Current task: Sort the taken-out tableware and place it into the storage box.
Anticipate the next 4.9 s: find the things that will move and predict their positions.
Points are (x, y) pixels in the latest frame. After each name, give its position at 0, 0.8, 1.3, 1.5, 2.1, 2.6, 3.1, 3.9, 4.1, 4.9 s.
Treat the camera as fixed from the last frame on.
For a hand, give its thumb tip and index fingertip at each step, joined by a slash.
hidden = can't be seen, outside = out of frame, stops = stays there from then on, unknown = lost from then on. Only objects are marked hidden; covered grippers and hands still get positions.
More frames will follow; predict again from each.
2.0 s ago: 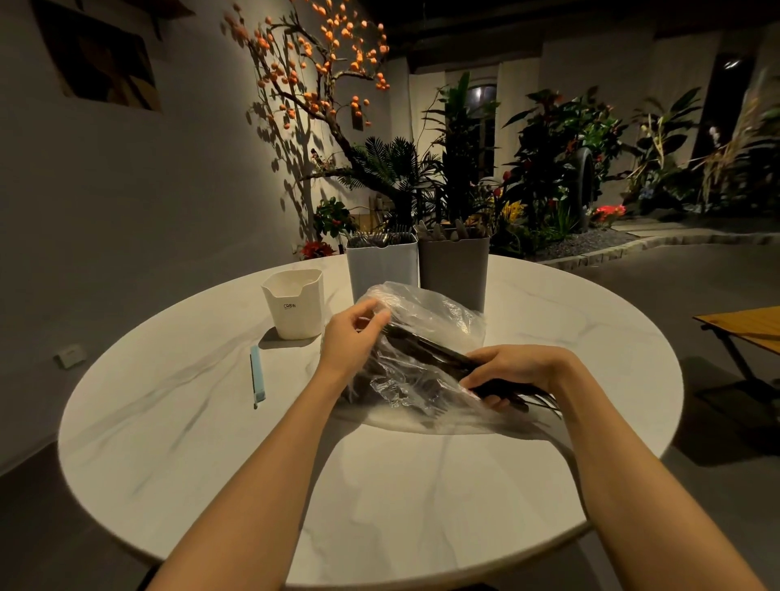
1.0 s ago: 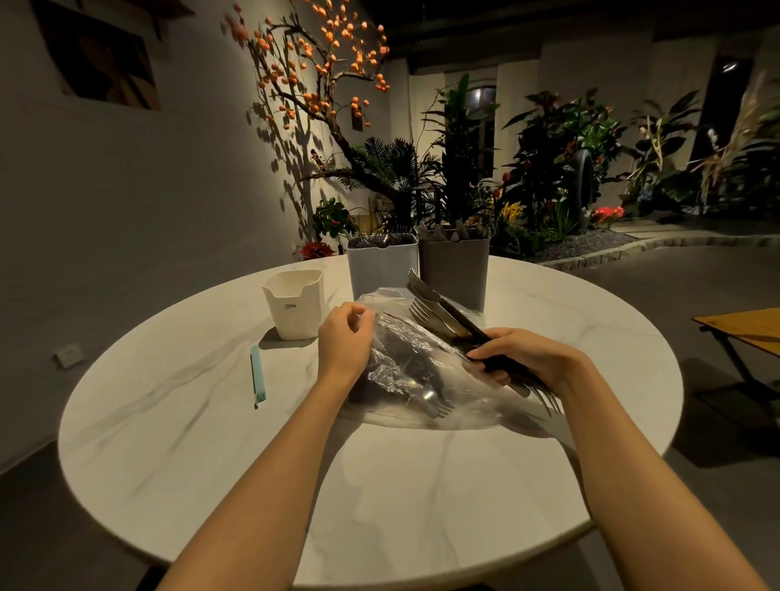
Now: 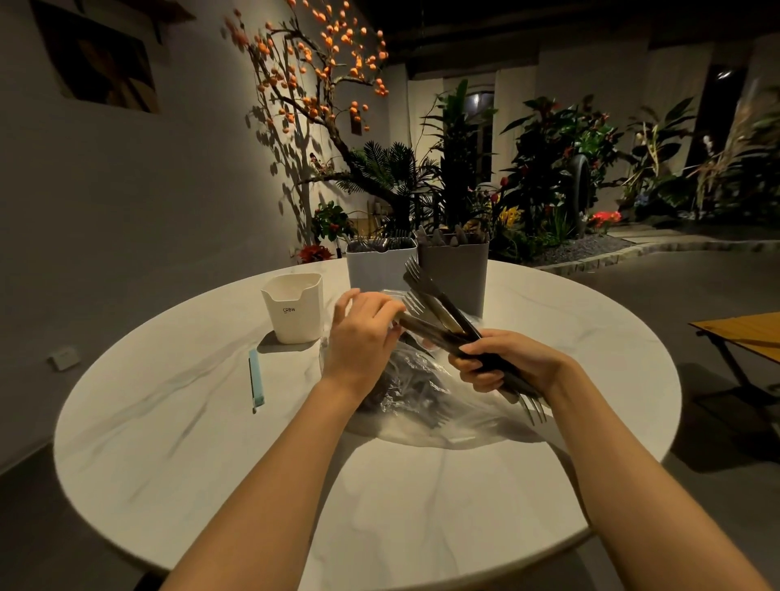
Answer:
bunch of dark plastic forks: (473, 346) (477, 349) (480, 350) (492, 355) (477, 352) (479, 355) (482, 355) (490, 354) (485, 367) (487, 378)
bunch of dark plastic knives: (439, 338) (441, 348) (454, 360) (432, 344) (436, 363) (430, 353) (432, 349) (421, 352) (436, 372) (435, 377)
left hand: (397, 327)/(399, 309) (424, 339)/(421, 328) (439, 352)/(425, 345) (407, 334)/(401, 335) (396, 349)/(411, 313) (390, 339)/(395, 321) (403, 350)/(398, 334) (387, 332)/(396, 330) (419, 346)/(427, 320) (417, 348)/(421, 335)
right hand: (457, 348)/(458, 357) (451, 344)/(449, 361) (455, 345)/(450, 359) (462, 343)/(449, 356) (452, 356)/(463, 369) (452, 353)/(449, 368) (455, 352)/(449, 367) (462, 349)/(455, 364) (447, 364)/(459, 387) (448, 353)/(440, 380)

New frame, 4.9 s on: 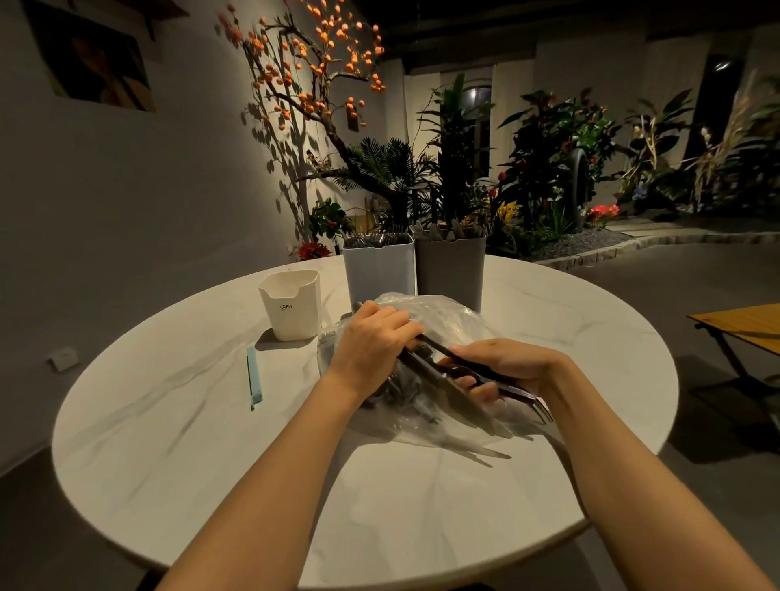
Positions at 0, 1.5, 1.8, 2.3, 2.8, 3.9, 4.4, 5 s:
bunch of dark plastic forks: (485, 372) (467, 345) (466, 345) (467, 335) (470, 330) (446, 304) (449, 275) (448, 261)
bunch of dark plastic knives: (433, 372) (422, 369) (429, 374) (421, 349) (417, 324) (414, 295) (402, 278) (414, 246)
left hand: (414, 343)/(418, 330) (405, 347)/(410, 335) (419, 344)/(424, 338) (397, 337)/(408, 331) (411, 334)/(404, 334) (425, 299)/(442, 314) (412, 270)/(420, 289) (418, 240)/(429, 244)
right hand: (446, 347)/(438, 374) (460, 348)/(443, 346) (458, 347)/(441, 345) (460, 339)/(441, 333) (466, 328)/(441, 334) (416, 291)/(419, 311) (434, 270)/(422, 288) (439, 248)/(435, 270)

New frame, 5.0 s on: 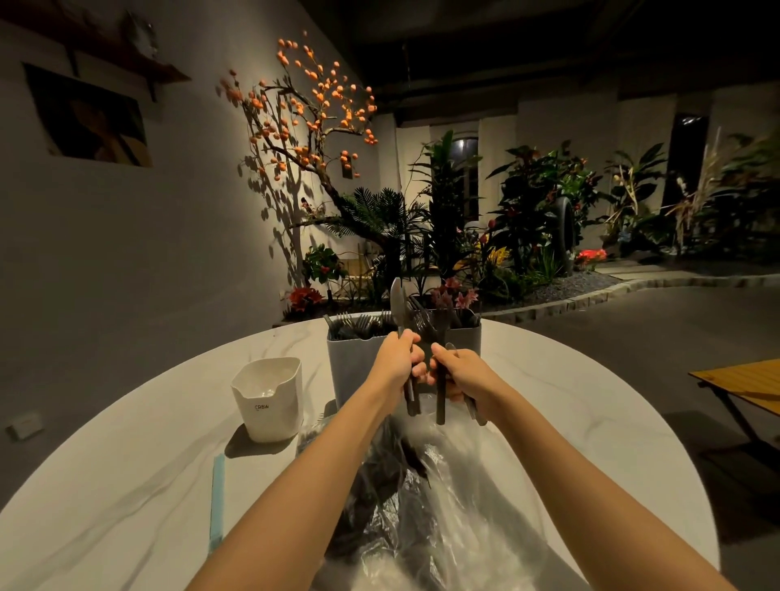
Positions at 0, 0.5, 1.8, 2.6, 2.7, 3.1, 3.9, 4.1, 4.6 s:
bunch of dark plastic forks: (442, 359) (458, 337) (451, 334) (374, 325) (365, 325) (358, 326) (353, 331) stops
bunch of dark plastic knives: (405, 341) (379, 281) hidden hidden hidden hidden hidden hidden hidden
left hand: (409, 334)/(421, 340) (397, 288)/(422, 306) (411, 303)/(416, 302) (368, 293)/(354, 300) (360, 295)/(344, 302) (353, 299)/(353, 313) (349, 309)/(340, 316) (359, 309)/(342, 316) (355, 313)/(358, 323)
right hand: (432, 343)/(428, 370) (453, 323)/(444, 347) (445, 325)/(431, 346) (393, 345)/(382, 371) (387, 347)/(384, 374) (380, 357)/(382, 365) (359, 362)/(372, 366) (356, 371)/(374, 365) (374, 349)/(360, 363)

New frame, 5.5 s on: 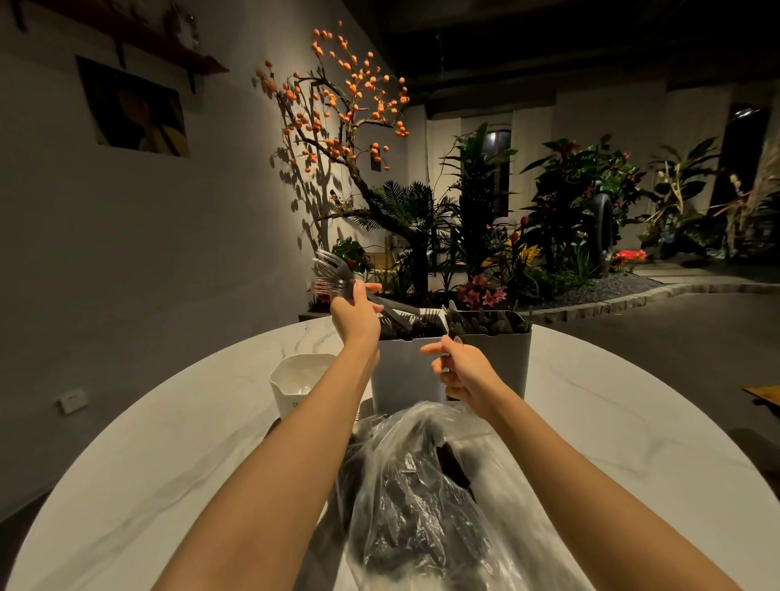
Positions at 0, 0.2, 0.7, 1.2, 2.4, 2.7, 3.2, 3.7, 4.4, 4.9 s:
bunch of dark plastic forks: (363, 292) (365, 294) (387, 300) (394, 325) stops
small clear plastic utensils: hidden hidden hidden hidden (445, 368) (438, 349) (416, 369) (399, 374) (395, 381) (374, 385)
left hand: (352, 284)/(363, 292) (356, 284)/(366, 289) (398, 301)/(396, 314) (411, 305)/(396, 267) (437, 364)/(442, 390) (421, 347)/(427, 365) (407, 357)/(413, 374) (393, 369)/(412, 386) (387, 360)/(394, 387) (360, 378)/(362, 383)
right hand: (444, 337)/(420, 354) (451, 341)/(426, 356) (451, 350)/(428, 363) (450, 357)/(430, 369) (465, 327)/(444, 322) (470, 326)/(456, 327) (428, 343)/(432, 350) (403, 355)/(401, 356) (398, 360)/(407, 376) (388, 380)/(386, 393)

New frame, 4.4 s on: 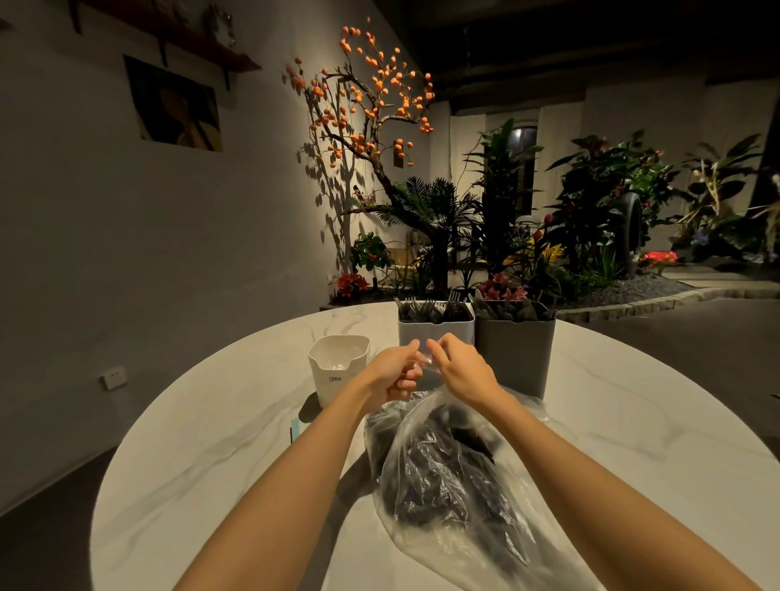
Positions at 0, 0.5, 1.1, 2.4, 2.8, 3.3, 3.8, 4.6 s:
clear plastic bag of cutlery: (457, 485) (457, 485) (457, 485) (457, 485) (457, 485) (457, 485) (462, 470) (460, 458)
small clear plastic utensils: (424, 359) (404, 363) (352, 340) hidden hidden hidden hidden hidden
left hand: (417, 340)/(424, 365) (391, 356)/(394, 360) (342, 330)/(347, 332) (357, 328)/(360, 330) (412, 338)/(414, 356) (448, 373)/(455, 400) (447, 424)/(437, 414) (407, 442)/(432, 418)
right hand: (428, 340)/(435, 356) (417, 359)/(414, 371) (393, 349)/(383, 352) (384, 353)/(376, 360) (428, 335)/(423, 352) (472, 358)/(459, 399) (491, 416)/(481, 437) (469, 439)/(478, 458)

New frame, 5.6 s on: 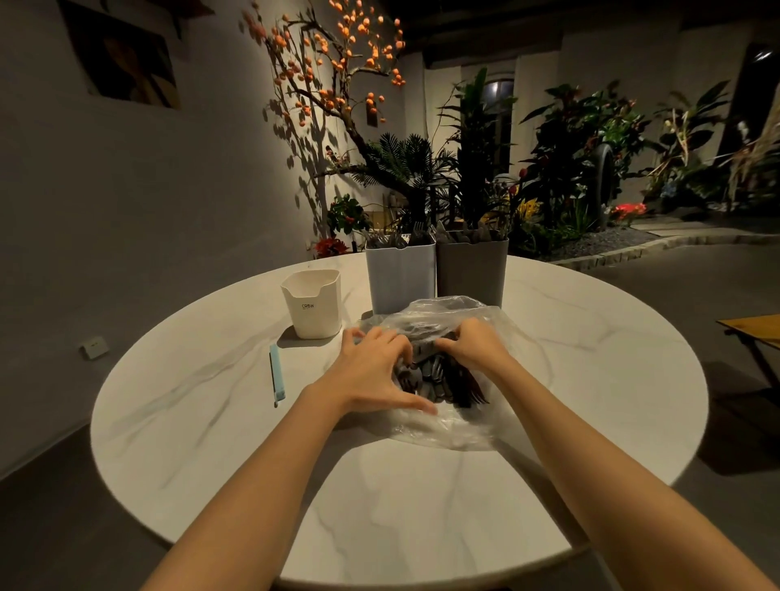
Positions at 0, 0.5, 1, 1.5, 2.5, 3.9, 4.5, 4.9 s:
bunch of dark plastic cutlery: hidden hidden (460, 363) (481, 367) (455, 366) (457, 351) (456, 346) (469, 350)
left hand: (434, 400)/(410, 364) (444, 415)/(427, 330) (449, 410)/(428, 330) (444, 365)/(432, 356) (380, 321)/(381, 299) (398, 291)/(362, 283) (412, 293)/(408, 309) (375, 295)/(385, 298)
right hand: (432, 339)/(449, 349) (421, 346)/(438, 357) (439, 354)/(448, 358) (449, 333)/(449, 346) (442, 372)/(431, 382) (430, 340)/(410, 344) (424, 333)/(416, 339) (439, 318)/(426, 331)

